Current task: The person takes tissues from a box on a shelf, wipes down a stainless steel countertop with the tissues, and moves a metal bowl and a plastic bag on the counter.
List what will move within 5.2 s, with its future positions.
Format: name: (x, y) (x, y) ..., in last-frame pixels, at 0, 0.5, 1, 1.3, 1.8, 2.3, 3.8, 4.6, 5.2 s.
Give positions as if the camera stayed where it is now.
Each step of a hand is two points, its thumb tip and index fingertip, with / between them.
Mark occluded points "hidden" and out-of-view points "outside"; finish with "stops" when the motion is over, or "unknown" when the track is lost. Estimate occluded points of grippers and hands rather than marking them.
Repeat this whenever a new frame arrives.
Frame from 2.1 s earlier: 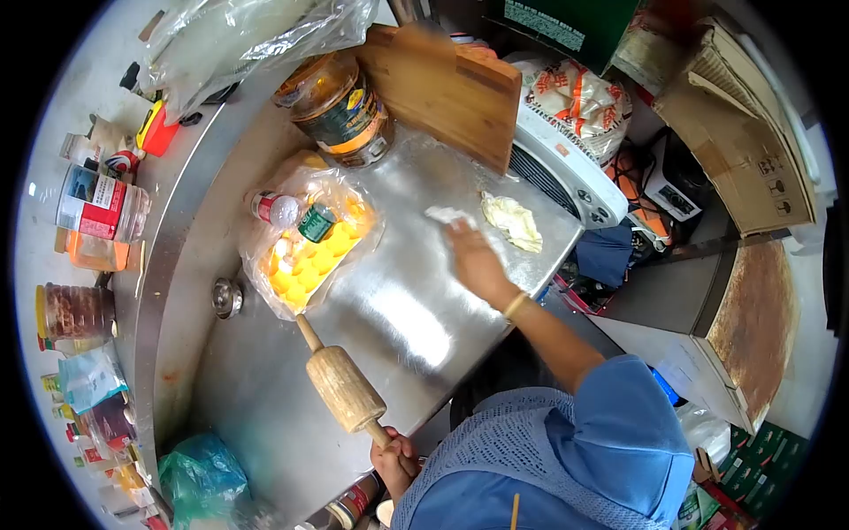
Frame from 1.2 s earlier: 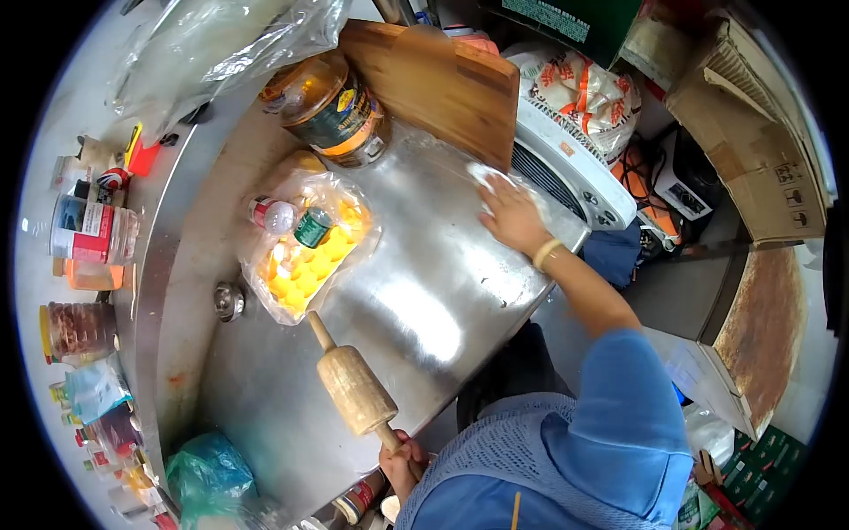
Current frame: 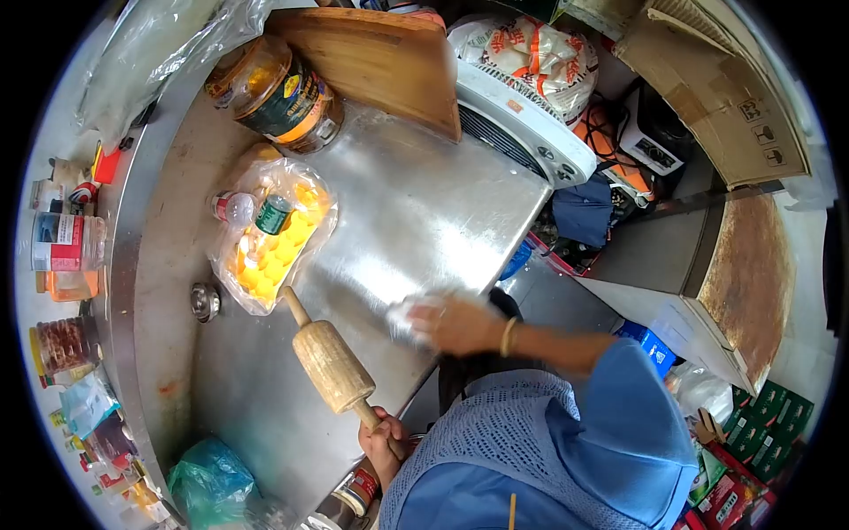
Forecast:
wooden rolling pin: (333, 366) (325, 371) (301, 407) (305, 410) (326, 396) (330, 381) (392, 273) hidden hidden
crumpled white tissue: (406, 317) (406, 311) (462, 237) (406, 334) (450, 190) (430, 206) (448, 223) stops
yellow-stained crumpled tissue: (431, 307) (441, 300) (492, 248) (438, 353) (450, 210) (470, 210) (465, 228) stops
left hand: (383, 423)/(380, 411) (379, 425)/(376, 413) (375, 444)/(371, 432) (373, 447)/(369, 436) (378, 441)/(377, 429) (385, 430)/(382, 418) (434, 367)/(416, 344) (444, 413)/(435, 390) (431, 371)/(422, 352)
right hand: (435, 331)/(419, 319) (445, 345)/(412, 325) (475, 281)/(452, 252) (447, 347)/(408, 341) (467, 198)/(457, 175) (455, 237)/(435, 225) (422, 377)/(404, 342) unknown

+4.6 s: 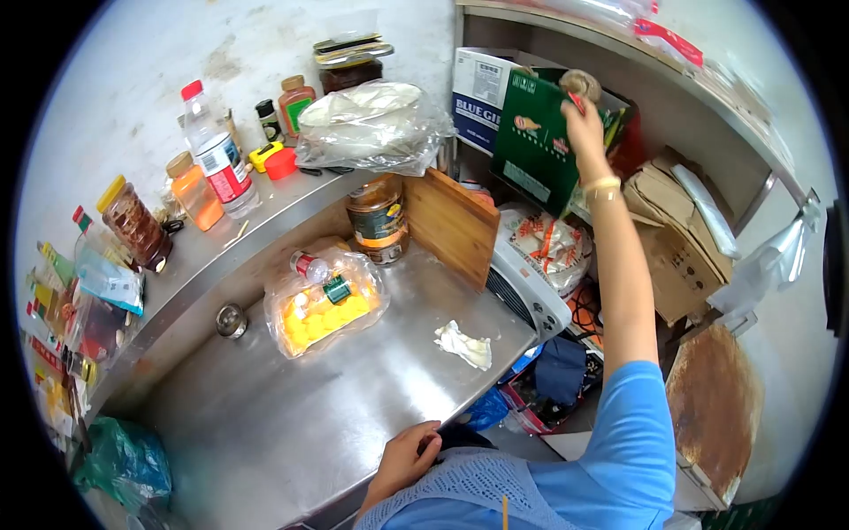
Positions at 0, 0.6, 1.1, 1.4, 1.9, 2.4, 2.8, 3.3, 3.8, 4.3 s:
wooden rolling pin: (578, 90) (563, 82) hidden hidden hidden hidden hidden hidden hidden hidden
left hand: (439, 441)/(436, 425) (433, 418)/(429, 405) (390, 433)/(386, 421) (329, 457)/(326, 442) (238, 521)/(235, 510) outside outside/(199, 525) outside outside outside
right hand: (564, 106)/(574, 101) (550, 181)/(539, 165) (530, 216)/(527, 200) (479, 318)/(477, 305) (224, 446)/(216, 437) (174, 492)/(158, 480) unknown

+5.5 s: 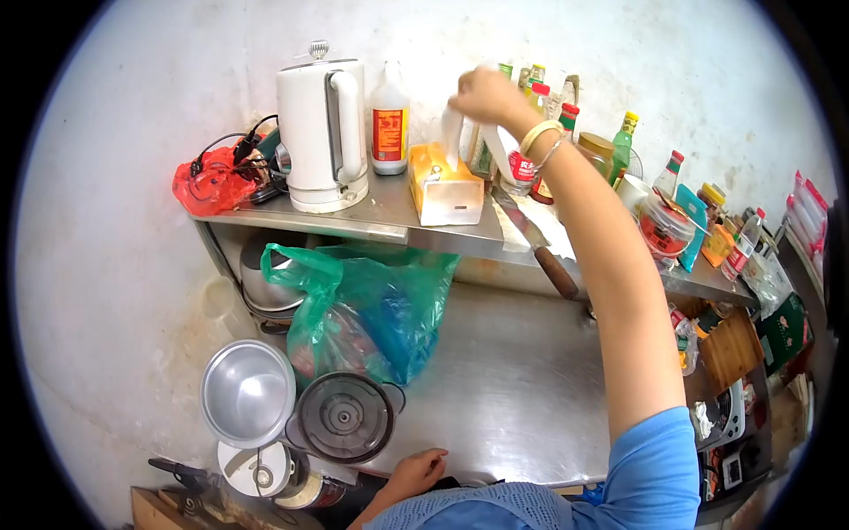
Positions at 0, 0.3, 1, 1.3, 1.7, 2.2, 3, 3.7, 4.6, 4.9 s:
fresh white tissue sheets: (480, 135) (570, 119) (533, 432) (529, 432) (538, 425) (480, 424) (515, 312) (682, 414) (432, 470) (472, 475)
left hand: (444, 463)/(444, 454) (454, 467)/(455, 455) (486, 470)/(489, 461) (489, 466)/(492, 458) (505, 457)/(512, 446) (460, 467)/(460, 459) (434, 484)/(430, 465) (576, 467)/(572, 465) outside (547, 529)/(546, 523)
right hand: (457, 103)/(464, 102) (636, 104)/(630, 103) (553, 429)/(554, 426) (597, 413)/(601, 396) (541, 445)/(546, 417) (462, 447)/(469, 419) (499, 315)/(504, 308) (667, 413)/(674, 405) (435, 491)/(421, 483) (482, 498)/(470, 493)

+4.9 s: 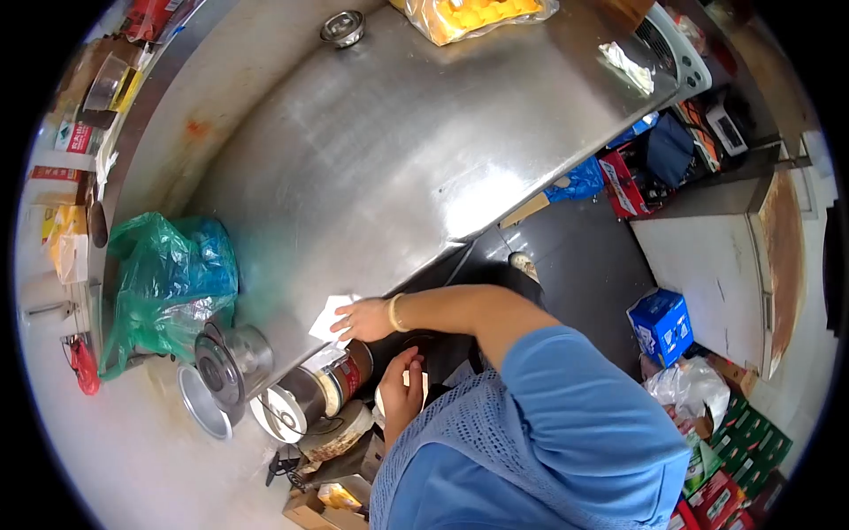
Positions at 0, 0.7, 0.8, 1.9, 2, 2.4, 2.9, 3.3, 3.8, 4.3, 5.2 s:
yellow-stained crumpled tissue: (631, 72) (631, 72) (631, 72) (631, 72) (631, 72) (631, 72) (633, 61) (634, 52) hidden hidden hidden
fresh white tissue sheets: (337, 319) (522, 174) (497, 191) (449, 220) (524, 160) (671, 94) (631, 57) (653, 57) (578, 82) (546, 4) (593, 29)
left hand: (415, 361)/(414, 351) (521, 316)/(515, 304) (515, 326)/(508, 315) (451, 318)/(447, 310) (493, 262)/(489, 255) (630, 143)/(624, 137) (626, 126)/(617, 125) (629, 129)/(621, 128) (632, 131)/(624, 130) (619, 150)/(609, 150) (613, 161)/(601, 158)
right hand: (362, 336)/(350, 337) (542, 210)/(526, 212) (519, 225)/(507, 227) (455, 258)/(430, 254) (535, 191)/(512, 174) (668, 104)/(661, 89) (625, 69)/(620, 46) (653, 63)/(650, 48) (592, 90)/(576, 81) (554, 19)/(545, 8) (601, 47)/(591, 28)

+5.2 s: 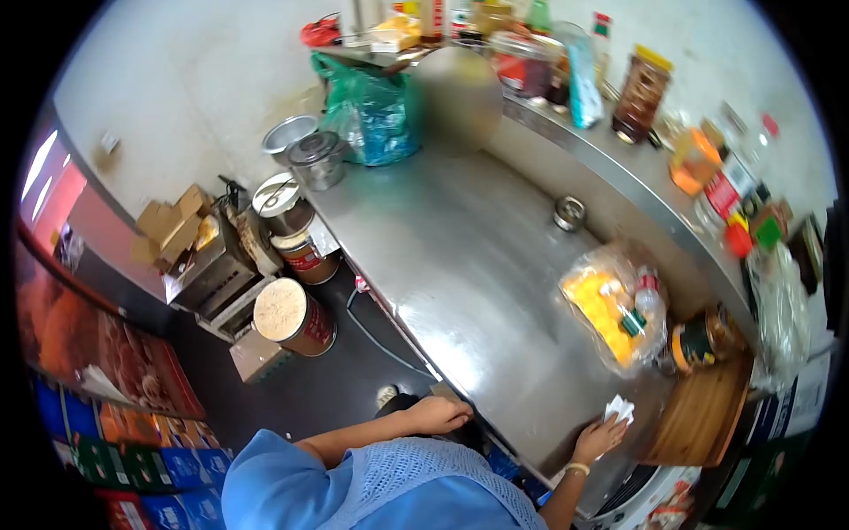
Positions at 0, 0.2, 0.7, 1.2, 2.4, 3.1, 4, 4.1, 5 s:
shiny metal bowl: (291, 134) (291, 134) (291, 134) (291, 134) (266, 144) (498, 209) (528, 219) stops
green plastic bag: (371, 113) (371, 113) (371, 113) (371, 113) (371, 113) (371, 113) (369, 123) (366, 133) (364, 198)
chopper jar with dark lid: (317, 159) (317, 159) (317, 159) (317, 159) (317, 159) (310, 145) (291, 133) (293, 135) (301, 109)
left hand: (465, 418)/(469, 412) (435, 399)/(441, 395) (305, 320)/(311, 316) (293, 266)/(298, 265) (226, 156)/(232, 152) (332, 153)/(336, 138) (293, 159)/(279, 145) (293, 157)/(277, 148) (301, 160)/(301, 144)
right hand: (600, 426)/(617, 412) (553, 407)/(569, 393) (371, 279)/(372, 271) (341, 223)/(341, 221) (316, 156)/(320, 155) (454, 201)/(454, 204) (365, 148)/(369, 144) (364, 166)/(367, 164) (360, 225)/(368, 218)

